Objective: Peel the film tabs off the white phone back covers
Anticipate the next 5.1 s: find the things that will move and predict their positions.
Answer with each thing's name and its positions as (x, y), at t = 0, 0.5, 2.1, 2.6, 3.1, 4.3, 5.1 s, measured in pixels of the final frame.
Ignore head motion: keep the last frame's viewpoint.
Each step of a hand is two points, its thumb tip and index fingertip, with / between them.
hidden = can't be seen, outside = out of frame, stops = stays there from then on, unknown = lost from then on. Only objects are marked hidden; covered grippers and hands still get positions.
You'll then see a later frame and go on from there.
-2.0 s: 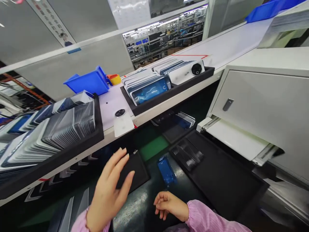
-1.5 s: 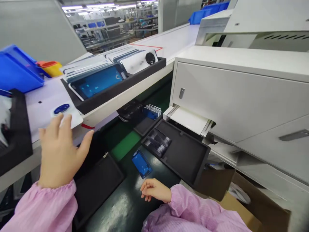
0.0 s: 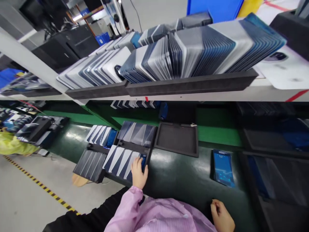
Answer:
black foam tray filled with phone covers: (129, 151) (129, 151) (129, 147) (127, 153) (125, 158) (126, 182) (129, 166)
left hand: (147, 166)/(143, 159) (139, 166)/(130, 157) (117, 170)/(117, 170) unknown
right hand: (212, 204)/(213, 203) (207, 197)/(208, 198) (142, 171)/(143, 176) unknown

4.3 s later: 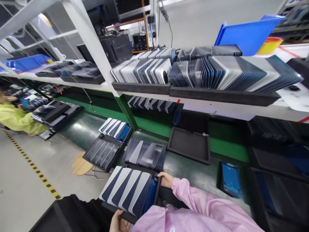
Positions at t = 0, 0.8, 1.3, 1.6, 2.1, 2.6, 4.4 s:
black foam tray filled with phone covers: (138, 174) (140, 159) (144, 157) (144, 155) (146, 156) (142, 179) hidden
left hand: (125, 210)/(123, 211) (111, 188)/(121, 181) (123, 170)/(128, 172) (124, 167)/(129, 168) (130, 158)/(131, 162) (113, 182)/(122, 183) unknown
right hand: (157, 176)/(155, 174) (161, 157)/(160, 150) (162, 156)/(162, 159) (162, 154)/(162, 157) (162, 155)/(164, 155) (164, 171)/(167, 166) unknown

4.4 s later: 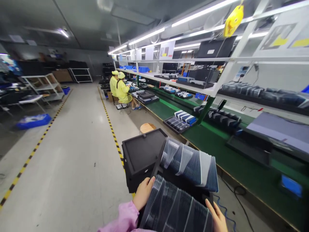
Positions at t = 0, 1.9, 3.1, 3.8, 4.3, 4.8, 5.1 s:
black foam tray filled with phone covers: (182, 185) (103, 113) (151, 105) (158, 102) (156, 104) stops
right hand: (206, 206)/(204, 202) (108, 105)/(111, 108) (153, 103)/(158, 107) unknown

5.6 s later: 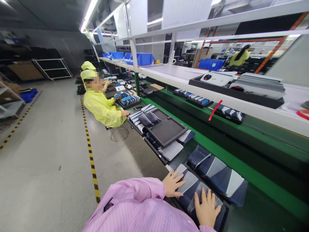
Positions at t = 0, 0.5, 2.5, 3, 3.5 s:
black foam tray filled with phone covers: (206, 184) (206, 184) hidden (198, 192) (201, 192)
left hand: (184, 198)/(186, 182) (192, 200)/(191, 181) unknown
right hand: (197, 195)/(203, 189) (198, 195)/(203, 189) outside outside unknown

